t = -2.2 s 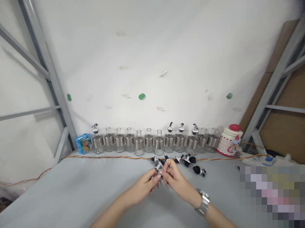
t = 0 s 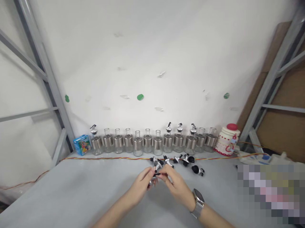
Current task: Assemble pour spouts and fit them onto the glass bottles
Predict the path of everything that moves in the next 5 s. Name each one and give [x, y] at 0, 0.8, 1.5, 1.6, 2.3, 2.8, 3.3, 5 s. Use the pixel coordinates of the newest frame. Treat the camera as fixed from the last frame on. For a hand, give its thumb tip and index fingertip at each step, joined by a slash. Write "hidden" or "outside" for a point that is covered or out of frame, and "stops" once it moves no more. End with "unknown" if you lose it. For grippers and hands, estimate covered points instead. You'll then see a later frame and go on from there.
black and chrome pour spout: [153, 179] [141, 173] [153, 177] [154, 178] [154, 179] [156, 176] [156, 178] [144, 165]
left hand: [155, 169]/[156, 178] [145, 159]/[142, 172] [155, 167]/[157, 176] [157, 168]/[157, 178] [152, 164]/[156, 179] [156, 172]/[159, 182] [157, 173]/[158, 181] [144, 169]/[145, 160]
right hand: [161, 175]/[158, 178] [161, 174]/[158, 166] [160, 175]/[156, 171] [160, 174]/[157, 175] [161, 173]/[161, 178] [160, 171]/[163, 177] [161, 173]/[161, 178] [203, 136]/[209, 132]

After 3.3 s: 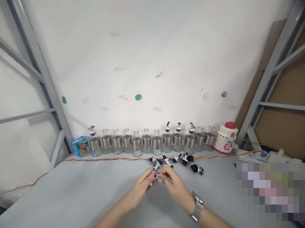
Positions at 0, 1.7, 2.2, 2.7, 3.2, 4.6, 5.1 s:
black and chrome pour spout: [154, 179] [143, 165] [143, 162] stops
glass bottle with steel sleeve: [199, 139] [199, 139] [202, 139] [177, 179] [159, 185] stops
black and chrome pour spout: [197, 169] [197, 169] [197, 169] [196, 168] [195, 168] [157, 161] [157, 166]
left hand: [156, 173]/[157, 182] [143, 170]/[144, 161] [143, 168]/[145, 161] [166, 196]/[160, 165] [168, 200]/[163, 178] [169, 197]/[162, 171] [169, 198]/[163, 168]
right hand: [159, 173]/[160, 179] [202, 135]/[208, 131] [199, 131]/[202, 132] [178, 166]/[179, 161] [190, 161]/[193, 167] [161, 154]/[156, 156] [158, 164]/[152, 163]

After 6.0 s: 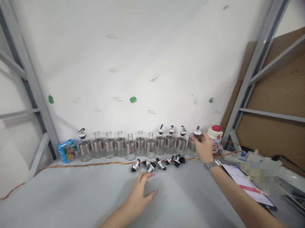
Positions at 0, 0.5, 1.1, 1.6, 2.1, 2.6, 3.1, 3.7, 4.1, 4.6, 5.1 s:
glass bottle with steel sleeve: [204, 138] [204, 138] [201, 142] [206, 141] [174, 157] [157, 178] [153, 183] [153, 183] [153, 183] [152, 184] [153, 187]
black and chrome pour spout: [177, 161] [177, 161] [177, 161] [177, 161] [177, 160] [177, 159] [177, 159] [178, 159] [168, 151] [154, 158] [154, 161]
left hand: [155, 191]/[155, 176] [151, 186]/[153, 176] [151, 185]/[154, 177] [151, 185]/[154, 175] [155, 190]/[161, 172] [156, 191]/[152, 176] [158, 198]/[150, 174] [158, 199]/[150, 171] [159, 194]/[152, 170] [160, 194]/[154, 170] [161, 193]/[156, 172]

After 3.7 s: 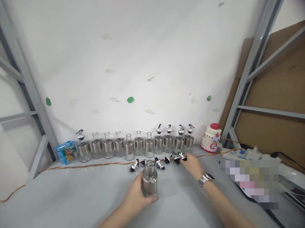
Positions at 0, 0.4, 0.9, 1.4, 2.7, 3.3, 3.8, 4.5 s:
glass bottle with steel sleeve: [150, 182] [149, 183] [148, 184] [149, 187] [153, 188] [207, 141] [203, 142] [197, 144]
black and chrome pour spout: [176, 158] [165, 151] [150, 158] [150, 162] [155, 168] [212, 132] [208, 132] [200, 130]
left hand: [156, 198]/[148, 171] [157, 194]/[150, 170] [157, 194]/[152, 169] [158, 192]/[153, 172] [160, 211]/[157, 175] [156, 200]/[158, 185] [152, 197]/[156, 186] [149, 195]/[154, 186]
right hand: [183, 158]/[184, 157] [167, 150]/[165, 150] [154, 156]/[154, 154] [153, 159]/[153, 161] [152, 194]/[153, 173] [200, 139]/[207, 136] unknown

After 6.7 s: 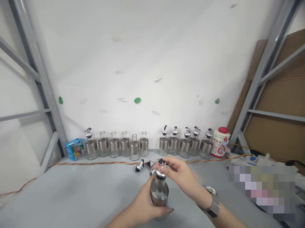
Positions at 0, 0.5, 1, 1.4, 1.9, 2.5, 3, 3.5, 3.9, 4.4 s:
glass bottle with steel sleeve: [160, 194] [160, 195] [160, 196] [160, 196] [157, 190] [157, 190] [155, 191] [160, 198] [155, 198] [159, 155]
black and chrome pour spout: [161, 171] [160, 174] [162, 174] [159, 175] [157, 168] [158, 170] [156, 168] [161, 171] [156, 173] [169, 137]
right hand: [160, 166]/[155, 166] [157, 173]/[154, 174] [161, 176]/[158, 159] [160, 178]/[153, 166] [158, 170]/[153, 164] [158, 172]/[152, 167] [156, 181]/[152, 162] [155, 183]/[156, 167] [148, 201]/[147, 173] [156, 152]/[159, 143]

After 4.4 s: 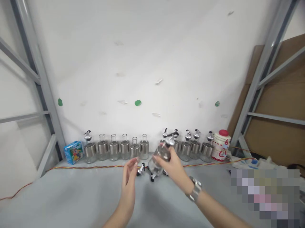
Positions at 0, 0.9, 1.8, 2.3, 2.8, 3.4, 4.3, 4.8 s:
glass bottle with steel sleeve: [160, 158] [155, 150] stops
black and chrome pour spout: [170, 140] [156, 136] stops
glass bottle with steel sleeve: [144, 147] [144, 147] [149, 181] [159, 195] [160, 195] [160, 197] [156, 206] [155, 208]
black and chrome pour spout: [179, 166] [179, 166] [179, 163] [179, 162] [164, 159] [162, 170] [157, 175] [155, 179]
left hand: [135, 165]/[137, 160] [141, 177]/[139, 169] [159, 188]/[151, 172] [169, 204]/[158, 179] [169, 200]/[160, 180] [167, 204]/[151, 167] [158, 189]/[156, 169] [156, 191]/[156, 173]
right hand: [157, 156]/[160, 146] [144, 145]/[149, 140] [165, 161]/[161, 154] [175, 161]/[177, 162] [168, 161]/[162, 157] [165, 178]/[161, 170] [157, 205]/[155, 178] [152, 196]/[152, 178]

